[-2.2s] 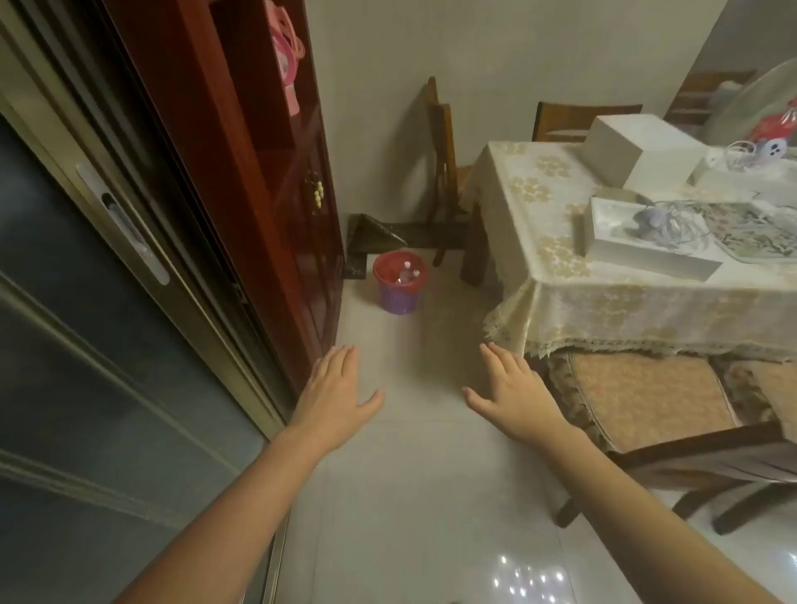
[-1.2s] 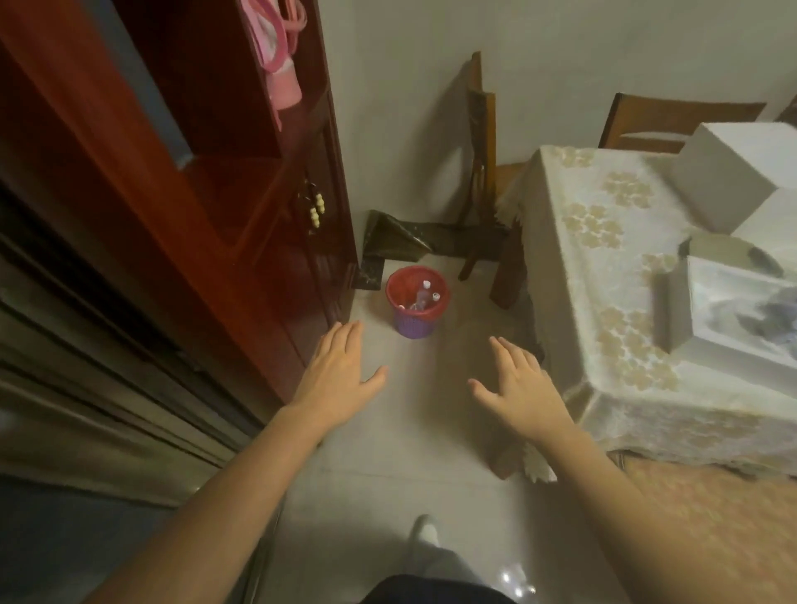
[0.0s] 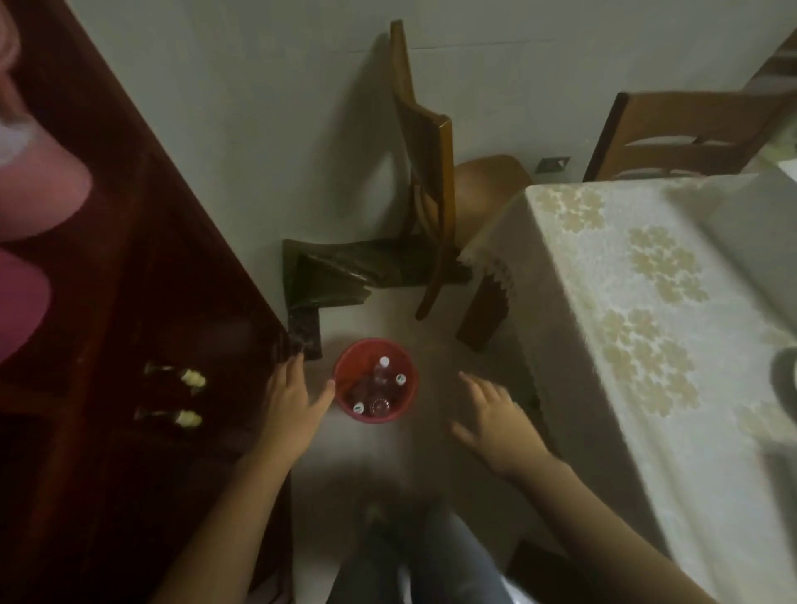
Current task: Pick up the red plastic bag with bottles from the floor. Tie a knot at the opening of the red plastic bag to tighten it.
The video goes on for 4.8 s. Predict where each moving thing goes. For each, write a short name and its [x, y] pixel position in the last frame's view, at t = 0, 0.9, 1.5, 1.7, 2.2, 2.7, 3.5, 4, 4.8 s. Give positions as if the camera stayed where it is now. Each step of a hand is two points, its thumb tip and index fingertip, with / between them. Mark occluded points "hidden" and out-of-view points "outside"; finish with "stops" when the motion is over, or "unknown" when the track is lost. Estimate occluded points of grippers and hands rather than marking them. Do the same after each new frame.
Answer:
left hand: [332, 378]/[296, 347] [330, 376]/[345, 379] [328, 370]/[331, 366] [336, 369]/[338, 369] [343, 369]/[341, 371] [356, 371]/[355, 357] [361, 361]/[360, 347] [360, 371]/[365, 372] [383, 376]/[379, 363]
right hand: [445, 418]/[459, 365] [424, 388]/[423, 373] [417, 375]/[414, 378] [408, 377]/[405, 371] [403, 372]/[394, 365] [403, 374]/[396, 350] [392, 367]/[394, 344] [391, 362]/[385, 361] [381, 370]/[379, 365]

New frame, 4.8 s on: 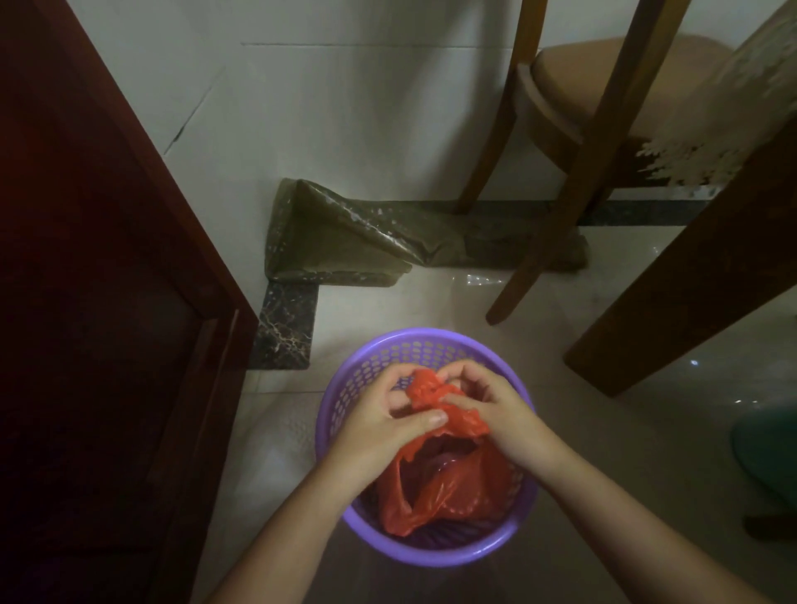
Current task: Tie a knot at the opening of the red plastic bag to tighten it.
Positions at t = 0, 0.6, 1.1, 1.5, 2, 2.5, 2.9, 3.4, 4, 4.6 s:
red plastic bag with bottles: [442, 455] [445, 450] [437, 459] [441, 455] [453, 464] [451, 458] [440, 452] [436, 443] [436, 437] [440, 436]
left hand: [443, 420]/[435, 376] [441, 415]/[422, 359] [431, 399]/[426, 401] [451, 404]/[443, 404] [439, 444]/[428, 447] [424, 412]/[426, 414] [408, 393]/[414, 390] [408, 389]/[403, 387] [391, 378]/[389, 374] [416, 340]/[432, 357]
right hand: [439, 399]/[435, 384] [441, 377]/[435, 388] [434, 400]/[426, 404] [445, 384]/[441, 386] [450, 383]/[451, 382] [442, 404]/[431, 408] [447, 430]/[432, 380] [451, 390]/[463, 396] [469, 376]/[479, 391] [553, 331]/[554, 348]

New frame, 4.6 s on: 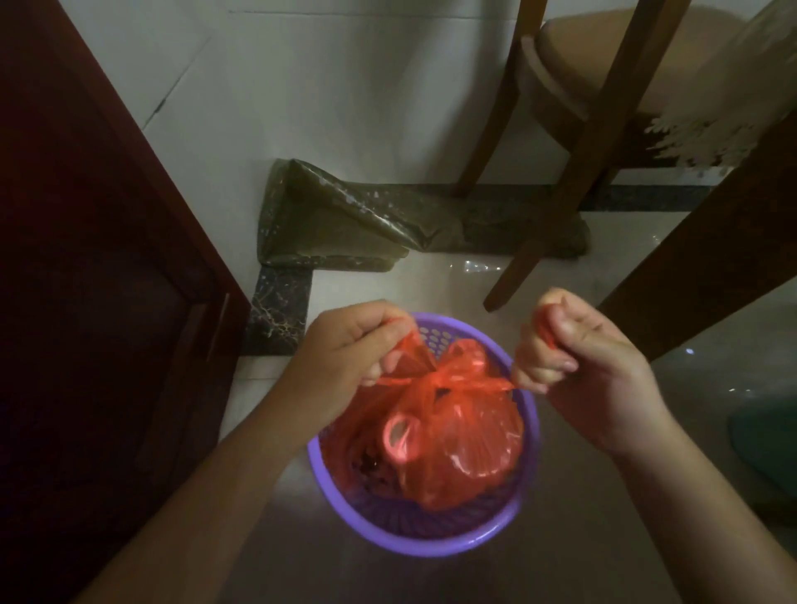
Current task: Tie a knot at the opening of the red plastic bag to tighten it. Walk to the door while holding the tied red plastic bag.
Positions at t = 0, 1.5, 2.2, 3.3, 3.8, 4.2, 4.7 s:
left hand: [407, 324]/[424, 341] [441, 363]/[460, 363] [447, 418]/[435, 369] unknown
right hand: [554, 313]/[555, 332] [449, 376]/[444, 370] [437, 372]/[440, 392] unknown

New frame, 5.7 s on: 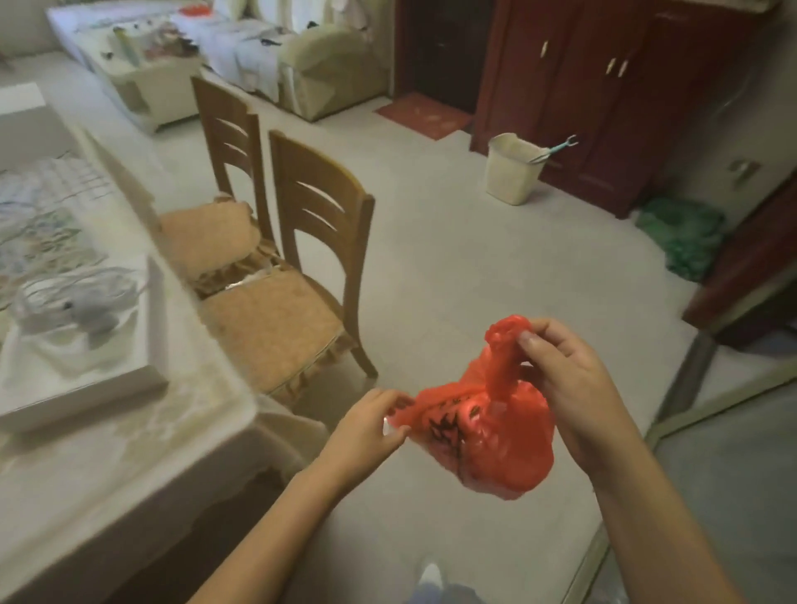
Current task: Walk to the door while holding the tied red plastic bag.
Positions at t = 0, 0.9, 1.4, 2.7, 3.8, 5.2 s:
red plastic bag with bottles: [483, 421] [550, 211] [520, 132] [385, 44] [326, 4] outside
left hand: [409, 427]/[416, 403] [516, 235]/[515, 213] [502, 170]/[486, 161] [384, 68]/[371, 70] [325, 25]/[318, 21] outside
right hand: [512, 334]/[496, 339] [579, 139]/[574, 144] [528, 76]/[529, 76] [382, 9]/[379, 10] outside outside

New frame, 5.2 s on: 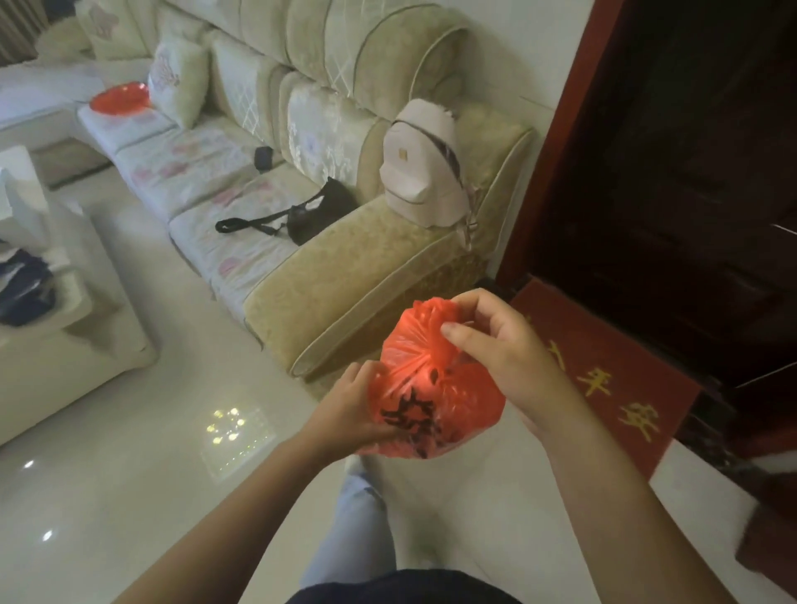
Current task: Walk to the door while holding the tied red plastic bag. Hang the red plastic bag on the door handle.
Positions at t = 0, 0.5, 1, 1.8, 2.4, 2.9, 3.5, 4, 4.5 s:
red plastic bag with bottles: [433, 389] [489, 225] [620, 207] outside outside outside [780, 349] [758, 373] [759, 380]
left hand: [411, 433]/[392, 370] [458, 259]/[468, 231] [578, 238]/[601, 215] [758, 225]/[791, 219] outside outside [752, 368]/[768, 375] [748, 382]/[749, 382] [757, 385]/[748, 385]
right hand: [440, 323]/[436, 318] [518, 165]/[511, 160] [668, 148]/[664, 143] outside outside outside outside [774, 369]/[773, 367] [784, 377]/[785, 375]

